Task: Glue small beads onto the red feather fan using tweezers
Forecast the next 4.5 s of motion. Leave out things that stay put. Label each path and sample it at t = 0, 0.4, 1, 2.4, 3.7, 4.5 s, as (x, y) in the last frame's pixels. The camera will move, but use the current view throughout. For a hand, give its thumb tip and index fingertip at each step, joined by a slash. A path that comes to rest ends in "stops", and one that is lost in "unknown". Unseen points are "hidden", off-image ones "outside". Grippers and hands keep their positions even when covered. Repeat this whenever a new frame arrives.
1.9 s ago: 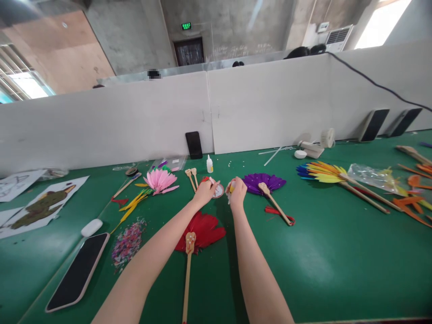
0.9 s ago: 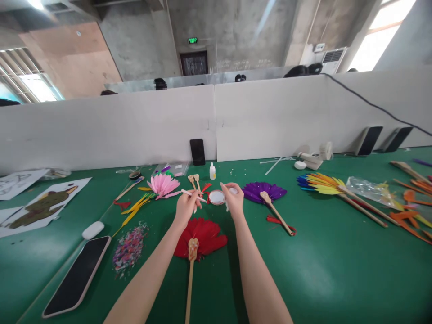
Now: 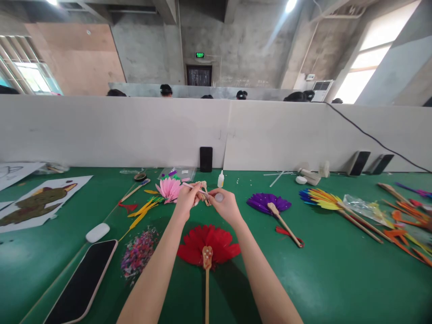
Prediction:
pink tweezers: (196, 189) (196, 188) (198, 187) (198, 187) (208, 191) (201, 216)
translucent white glue bottle: (218, 198) (219, 197) (222, 197) (226, 198) (229, 204) (249, 200)
left hand: (203, 184)/(204, 188) (203, 183)/(204, 187) (204, 181)/(206, 186) (208, 182)/(207, 191) (214, 184)/(210, 202) (205, 207)/(199, 226)
right hand: (208, 194)/(208, 194) (209, 193)/(209, 196) (210, 192)/(211, 196) (214, 194)/(215, 198) (227, 188)/(225, 187) (259, 175)/(256, 190)

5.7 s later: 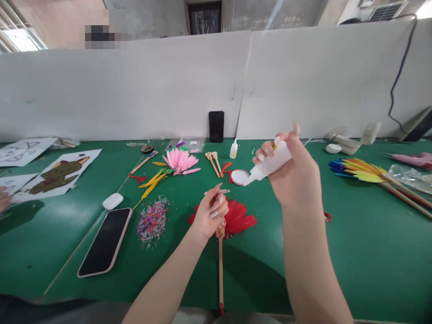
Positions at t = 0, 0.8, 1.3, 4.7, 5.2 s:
pink tweezers: (217, 192) (226, 198) (227, 199) (191, 177) (107, 138)
translucent white glue bottle: (271, 162) (273, 180) (263, 180) hidden hidden
left hand: (220, 185)/(216, 204) (226, 192)/(224, 212) (226, 193)/(227, 209) (199, 169)/(201, 185) (125, 130)/(128, 145)
right hand: (290, 130)/(282, 144) (306, 140)/(309, 171) (282, 141)/(299, 170) unknown

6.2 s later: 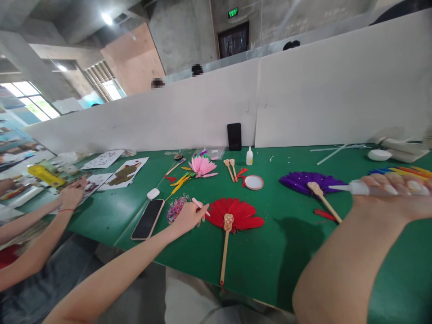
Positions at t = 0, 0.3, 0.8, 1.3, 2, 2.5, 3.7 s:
pink tweezers: (200, 206) (203, 209) (206, 211) (207, 212) (201, 201) (240, 223) (206, 207)
translucent white glue bottle: (375, 188) (375, 188) (372, 188) (370, 187) (372, 186) (356, 180) (347, 179)
left hand: (210, 205)/(203, 221) (211, 208)/(204, 222) (214, 211)/(206, 223) (215, 211)/(206, 224) (211, 199)/(206, 213) (249, 217)/(253, 242) (215, 204)/(211, 223)
right hand: (427, 183)/(418, 191) (431, 178)/(417, 190) (422, 177)/(413, 187) (422, 176)/(413, 187) (431, 177)/(420, 185) (423, 156)/(406, 174) (405, 150)/(391, 170)

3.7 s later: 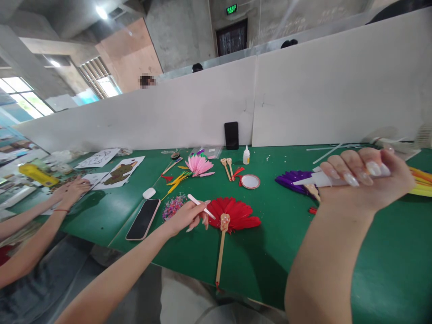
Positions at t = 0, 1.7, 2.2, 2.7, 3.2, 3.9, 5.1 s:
pink tweezers: (201, 206) hidden (245, 171) (246, 170) (224, 157) (200, 155) (199, 174)
translucent white glue bottle: (334, 178) (342, 175) (335, 173) (335, 171) (286, 170) (237, 167) (233, 180)
right hand: (388, 151)/(375, 170) (391, 152)/(380, 172) (377, 148)/(371, 170) (378, 144)/(371, 170) (302, 132)/(292, 161) (219, 163)/(221, 160) (244, 153)/(242, 166)

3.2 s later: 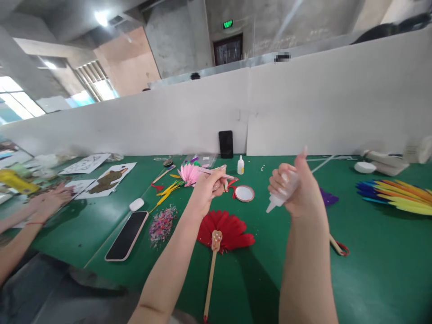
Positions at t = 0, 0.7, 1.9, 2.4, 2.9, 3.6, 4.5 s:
pink tweezers: (216, 173) (189, 172) (182, 200) (191, 209) (193, 211) (191, 211) (189, 197)
translucent white glue bottle: (283, 192) (228, 190) (223, 209) (220, 218) (221, 221) (222, 224) (225, 214)
left hand: (226, 168)/(224, 186) (201, 165)/(201, 183) (197, 198)/(205, 192) (206, 206)/(214, 206) (208, 212)/(217, 206) (205, 212)/(213, 211) (205, 191)/(211, 203)
right hand: (299, 151)/(289, 181) (208, 183)/(211, 180) (236, 177)/(233, 193) (233, 184)/(232, 200) (232, 189)/(232, 205) (234, 194)/(232, 206) (229, 187)/(228, 200)

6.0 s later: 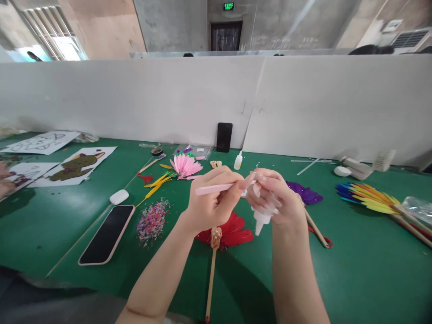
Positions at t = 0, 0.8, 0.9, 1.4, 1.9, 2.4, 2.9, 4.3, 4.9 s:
pink tweezers: (221, 187) (220, 182) (223, 184) (215, 186) (231, 199) (233, 203) (233, 199) (227, 194) (228, 195)
translucent white glue bottle: (264, 212) (264, 214) (264, 214) (266, 213) (268, 211) (271, 211) (270, 209) (273, 196) (271, 211)
left hand: (245, 181)/(246, 195) (239, 179)/(237, 197) (244, 183)/(243, 195) (238, 182)/(237, 196) (254, 191)/(248, 190) (259, 196)/(244, 192) (252, 191)/(243, 192) (243, 180)/(244, 181) (249, 188)/(249, 189)
right hand: (257, 176)/(260, 193) (263, 177)/(265, 192) (262, 177)/(264, 194) (263, 177)/(266, 186) (265, 172)/(268, 185) (259, 174)/(263, 187) (255, 174)/(258, 187) (259, 163)/(259, 174) (267, 169)/(264, 180)

